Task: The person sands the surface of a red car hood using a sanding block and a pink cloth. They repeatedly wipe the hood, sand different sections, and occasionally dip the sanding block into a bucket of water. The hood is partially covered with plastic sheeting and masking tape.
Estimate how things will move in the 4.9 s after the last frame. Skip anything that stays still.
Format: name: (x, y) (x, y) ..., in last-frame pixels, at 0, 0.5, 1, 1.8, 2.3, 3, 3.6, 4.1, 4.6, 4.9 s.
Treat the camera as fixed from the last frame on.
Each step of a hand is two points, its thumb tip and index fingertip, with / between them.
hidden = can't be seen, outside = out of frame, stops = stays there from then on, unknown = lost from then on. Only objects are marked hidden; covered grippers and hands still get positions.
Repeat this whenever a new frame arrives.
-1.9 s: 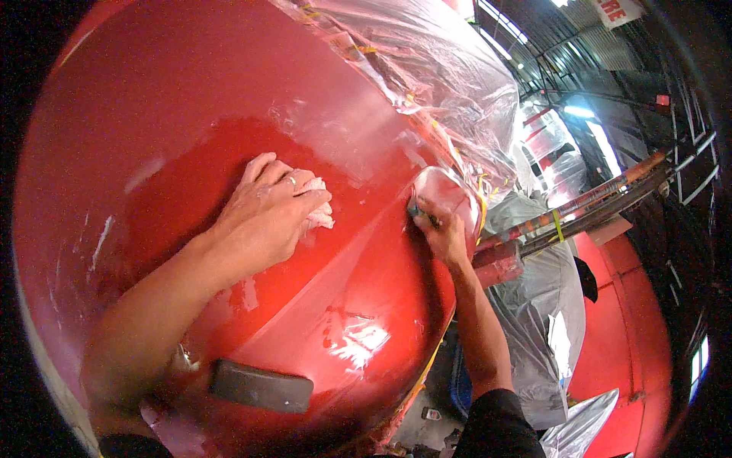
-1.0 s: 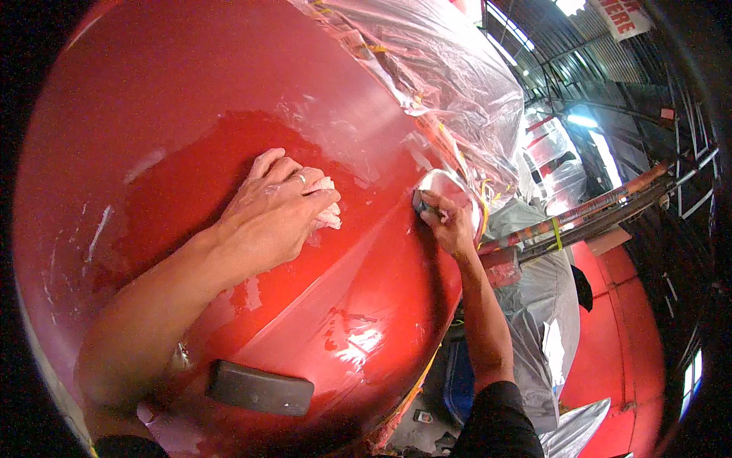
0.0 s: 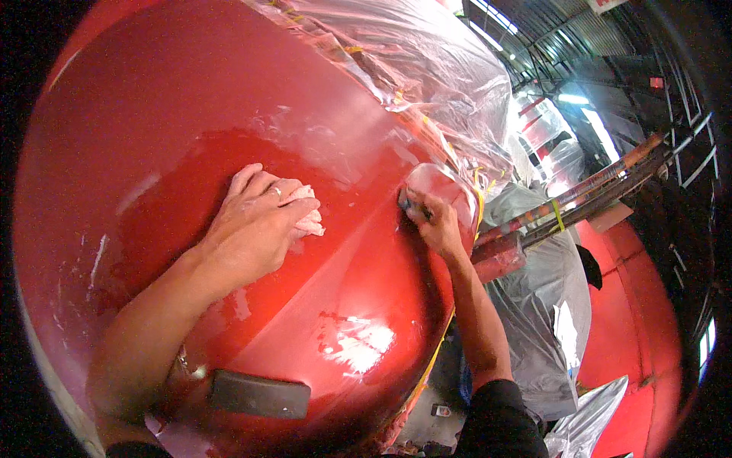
sanding block wrapped in yellow and blue sandpaper: (409, 203) (413, 193) (409, 206) (420, 193) (406, 210) (265, 187) stops
flat dark gray rubber block: (260, 395) (260, 395) (260, 395) (260, 395) (260, 395) (260, 395) (276, 414) (434, 166) (451, 274) (457, 318)
pink cloth: (304, 212) (305, 211) (304, 211) (310, 212) (305, 210) (239, 140) (236, 133) (225, 129) hidden hidden
left hand: (296, 228)/(314, 200) (298, 229)/(315, 202) (296, 229)/(312, 201) (301, 232)/(318, 204) (299, 233)/(313, 207) (235, 144)/(233, 123) (226, 132)/(226, 113) (217, 133)/(220, 114) unknown
right hand: (412, 212)/(409, 194) (413, 205)/(411, 186) (409, 207)/(407, 191) (420, 202)/(419, 189) (408, 212)/(407, 197) (235, 303)/(236, 235) (287, 441)/(268, 410) (434, 177)/(428, 162) (460, 286)/(452, 269) (455, 325)/(459, 309)

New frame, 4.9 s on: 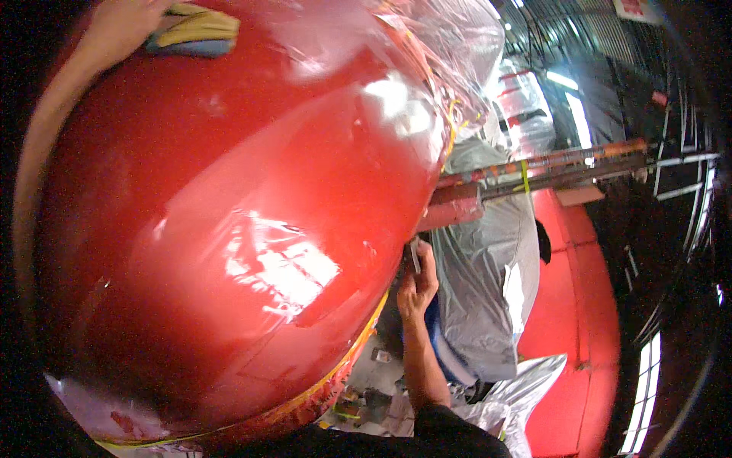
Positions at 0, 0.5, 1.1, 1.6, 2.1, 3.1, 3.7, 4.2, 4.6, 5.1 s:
flat dark gray rubber block: (414, 254) (378, 91) (409, 269) (427, 190) (367, 221) (282, 200) (374, 342) (283, 266) (335, 367) (270, 168)
pink cloth: hidden hidden hidden outside (180, 0) (115, 42) (141, 31) (144, 34) (148, 30) (94, 64)
left hand: outside outside outside (185, 3)/outside (185, 0)/outside (124, 54)/(141, 26) (148, 39)/(158, 18) (153, 39)/(160, 20) (161, 33)/(169, 14) unknown
right hand: (411, 262)/(417, 244) (387, 101)/(386, 80) (410, 285)/(411, 268) (421, 194)/(428, 166) (367, 230)/(355, 206) (308, 206)/(280, 175) (375, 351)/(366, 332) (288, 284)/(266, 252) (355, 376)/(344, 361) (263, 198)/(277, 167)

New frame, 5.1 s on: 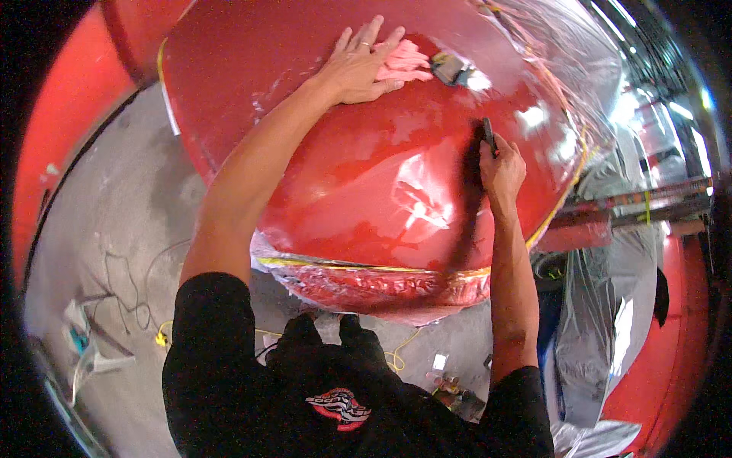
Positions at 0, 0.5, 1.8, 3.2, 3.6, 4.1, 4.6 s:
flat dark gray rubber block: (488, 135) (265, 258) (516, 240) (523, 136) (426, 177) (320, 235) (311, 238)
left hand: (396, 79)/(395, 36) (340, 79)/(316, 43) (332, 74)/(313, 44) (306, 75)/(294, 48) (338, 92)/(343, 59) (347, 93)/(352, 60) (344, 85)/(350, 58)
right hand: (484, 148)/(490, 137) (286, 280)/(273, 256) (500, 247)/(510, 227) (522, 148)/(526, 134) (434, 205)/(439, 174) (314, 260)/(325, 234) (320, 265)/(335, 239)

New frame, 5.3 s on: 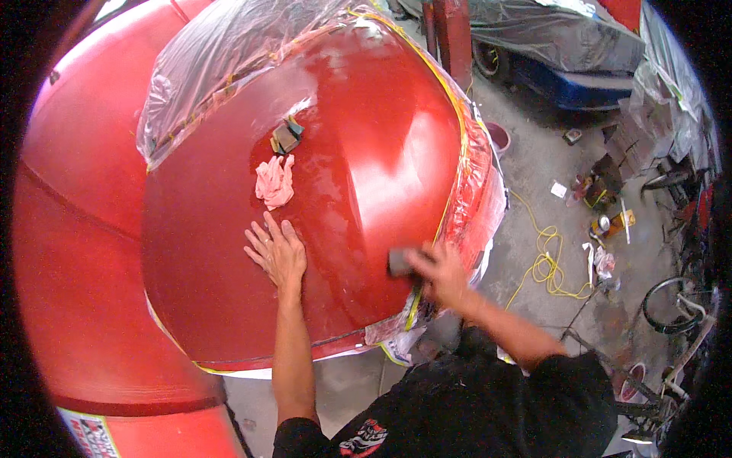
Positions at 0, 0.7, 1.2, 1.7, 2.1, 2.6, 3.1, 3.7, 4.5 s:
flat dark gray rubber block: (405, 262) (409, 84) (349, 94) (383, 283) (445, 181) (428, 179) (400, 80) (347, 86) (415, 246)
right hand: (426, 275)/(407, 252) (419, 94)/(410, 80) (359, 95)/(349, 88) (405, 299)/(383, 275) (451, 205)/(443, 180) (443, 195)/(428, 172) (421, 94)/(405, 74) (363, 84)/(349, 78) (439, 248)/(418, 228)

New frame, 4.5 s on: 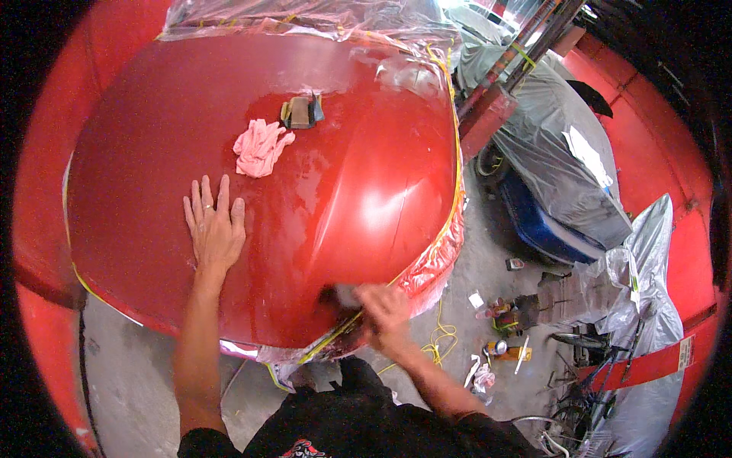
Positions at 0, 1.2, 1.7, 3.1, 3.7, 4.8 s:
flat dark gray rubber block: (348, 297) (372, 296) (425, 289) (383, 271) (434, 145) (430, 144)
left hand: (237, 201)/(221, 176) (309, 196)/(302, 169) (390, 216)/(368, 178) (235, 183)/(209, 163) unknown
right hand: (368, 310)/(362, 283) (383, 312)/(375, 287) (426, 300)/(429, 281) (400, 280)/(388, 257) (444, 155)/(437, 137) (437, 156)/(430, 140)

